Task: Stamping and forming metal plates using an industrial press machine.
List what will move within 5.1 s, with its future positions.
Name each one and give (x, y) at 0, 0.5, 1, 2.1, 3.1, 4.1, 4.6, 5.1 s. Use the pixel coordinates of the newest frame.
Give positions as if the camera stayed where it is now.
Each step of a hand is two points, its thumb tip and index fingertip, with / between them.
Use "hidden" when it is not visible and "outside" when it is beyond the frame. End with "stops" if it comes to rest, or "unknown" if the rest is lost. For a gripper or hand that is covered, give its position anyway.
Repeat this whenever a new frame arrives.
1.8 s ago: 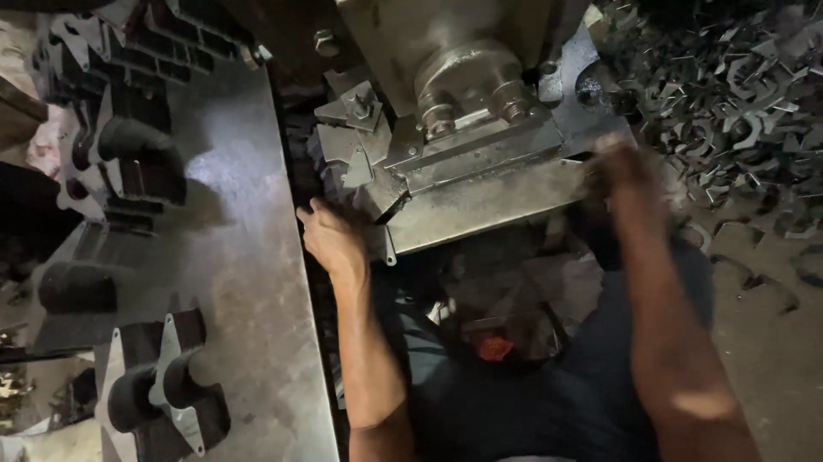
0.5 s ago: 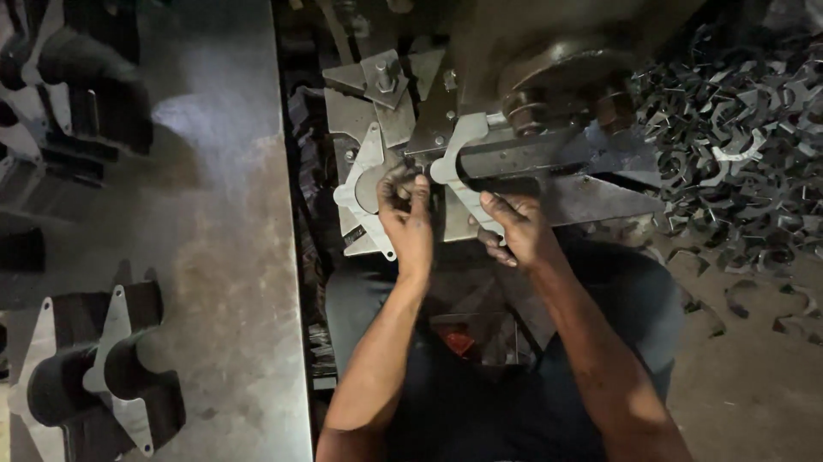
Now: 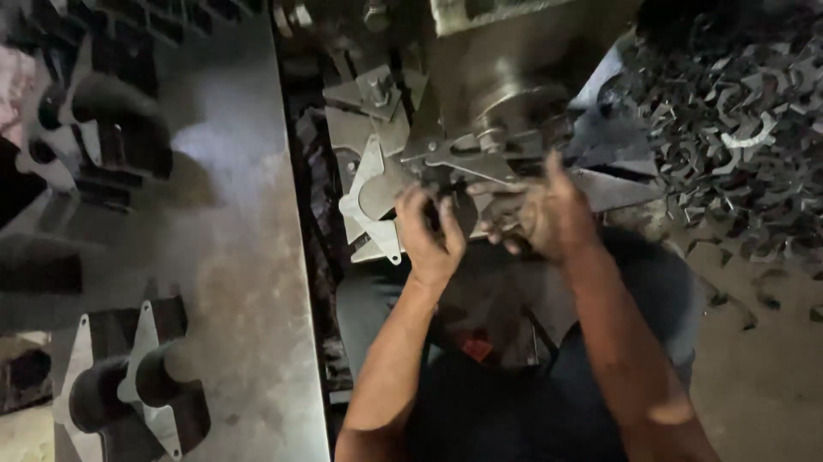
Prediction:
notched steel plate: (473, 167) (477, 179) (542, 151) (547, 138) (503, 139) (499, 132) (491, 150) hidden
notched steel plate: (356, 203) (356, 203) (356, 203) (356, 203) (356, 203) (356, 203) (364, 203) (375, 202)
left hand: (445, 198)/(429, 187) (447, 174)/(445, 174) (502, 205)/(508, 188) (487, 205)/(488, 196) (491, 191)/(453, 149) (461, 177)/(455, 172) (348, 194)/(329, 207) (357, 183)/(333, 189)
right hand: (537, 150)/(476, 196) (546, 175)/(522, 162) (523, 213)/(512, 202) (519, 200)/(514, 184) (523, 185)/(537, 156) (543, 167)/(535, 162) (528, 175)/(538, 147) (576, 192)/(568, 198)

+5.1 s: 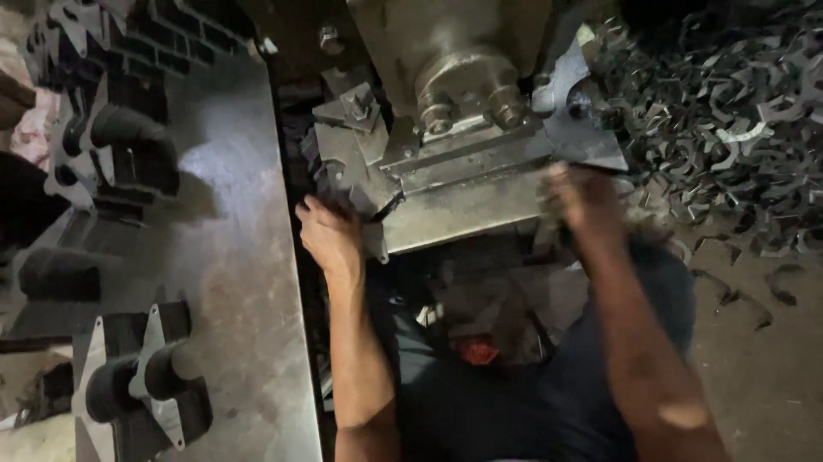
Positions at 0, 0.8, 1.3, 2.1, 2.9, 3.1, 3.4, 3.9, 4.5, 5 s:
notched steel plate: (360, 212) (421, 184) (420, 179) (445, 168) (532, 135) (533, 136) (530, 135) (489, 144) (465, 143) (473, 135)
left hand: (341, 196)/(319, 205) (402, 197)/(407, 207) (410, 206)/(403, 208) (414, 196)/(411, 177) (475, 196)/(476, 179) (476, 196)/(475, 181) (471, 198)/(469, 190) (482, 201)/(489, 182) (459, 189)/(417, 162) (447, 181)/(437, 174)
right hand: (555, 176)/(551, 183) (450, 199)/(448, 222) (451, 193)/(448, 217) (496, 188)/(476, 188) (495, 191)/(489, 176) (491, 194)/(491, 179) (490, 192)/(486, 181) (510, 170)/(538, 125) (510, 170)/(509, 146) (519, 156)/(515, 138)

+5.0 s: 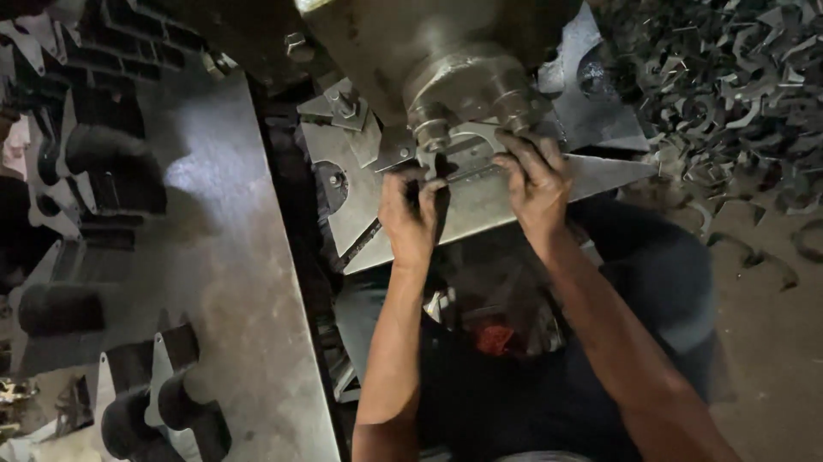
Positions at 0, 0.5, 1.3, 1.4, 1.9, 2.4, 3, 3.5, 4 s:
notched steel plate: (457, 133) (440, 141) (709, 84) hidden hidden hidden hidden hidden hidden
bluish notched steel plate: hidden hidden hidden outside outside outside outside outside (139, 413)
left hand: (431, 183)/(420, 176) (428, 180)/(410, 179) (300, 206)/(275, 203) (292, 213)/(265, 209) (299, 218)/(283, 219) (343, 254)/(323, 242) (148, 444)/(115, 456) outside (157, 418)/(114, 453)
right hand: (507, 155)/(501, 137) (500, 151)/(507, 140) (626, 139)/(646, 132) (692, 124)/(656, 122) (452, 244)/(452, 243) (436, 257)/(436, 256) (284, 412)/(260, 375) (220, 452)/(171, 410) (237, 427)/(192, 400)

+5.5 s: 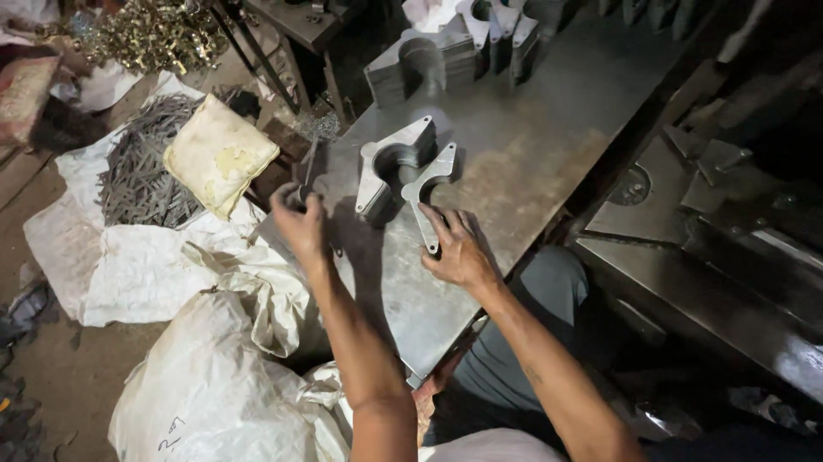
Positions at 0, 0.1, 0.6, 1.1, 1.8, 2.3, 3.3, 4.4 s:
bluish notched steel plate: (307, 173) (298, 176) (428, 214) (463, 247) (457, 253) (456, 249) (469, 257) (473, 237)
short stack of notched steel plates: (423, 191) (423, 191) (461, 213) (467, 256) (460, 259) (463, 260) (470, 270) (476, 251)
left hand: (313, 195)/(296, 185) (315, 198)/(292, 186) (427, 238)/(416, 217) (443, 248)/(466, 251) (419, 242)/(448, 223) (427, 244)/(454, 223) (447, 253)/(453, 236) (465, 246)/(457, 227)
right hand: (425, 252)/(424, 203) (425, 250)/(424, 202) (452, 279)/(451, 234) (488, 320)/(474, 307) (503, 294)/(494, 302) (507, 285)/(488, 278) (497, 305)/(498, 293) (472, 313)/(484, 269)

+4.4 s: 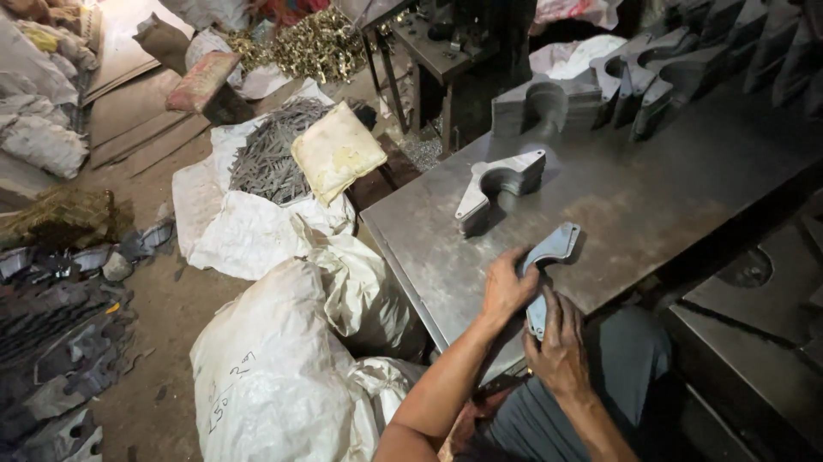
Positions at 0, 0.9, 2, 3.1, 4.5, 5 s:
bluish notched steel plate: (543, 257) (540, 258) (545, 274) (551, 279) (649, 312) (666, 313)
short stack of notched steel plates: (544, 264) (541, 265) (546, 281) (553, 286) (648, 319) (663, 321)
left hand: (533, 265)/(529, 246) (532, 274)/(528, 244) (536, 291)/(535, 262) (542, 298)/(541, 269) (632, 326)/(644, 286) (646, 319)/(665, 288)
right hand: (526, 325)/(548, 285) (522, 326)/(555, 292) (531, 350)/(560, 317) (552, 338)/(538, 349) (619, 366)/(612, 362) (628, 360)/(622, 358)

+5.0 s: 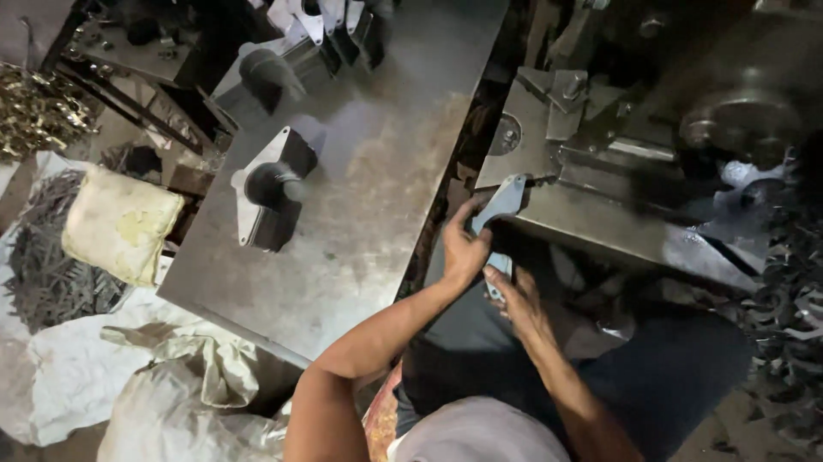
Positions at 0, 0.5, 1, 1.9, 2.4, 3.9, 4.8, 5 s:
bluish notched steel plate: (495, 216) (506, 192) (532, 186) (538, 176) stops
short stack of notched steel plates: (496, 223) (509, 199) (536, 192) stops
left hand: (484, 230)/(483, 197) (493, 216)/(490, 182) (525, 201)/(522, 173) (539, 183)/(530, 163) (533, 172)/(521, 163) (533, 169)/(523, 167) (530, 198)/(535, 161) (532, 198)/(535, 162)
right hand: (490, 271)/(488, 269) (500, 252)/(497, 254) (537, 247)/(526, 238) (528, 252)/(522, 268) (522, 248)/(552, 264) (521, 252)/(543, 250) (526, 243)/(551, 265) (525, 244)/(551, 263)

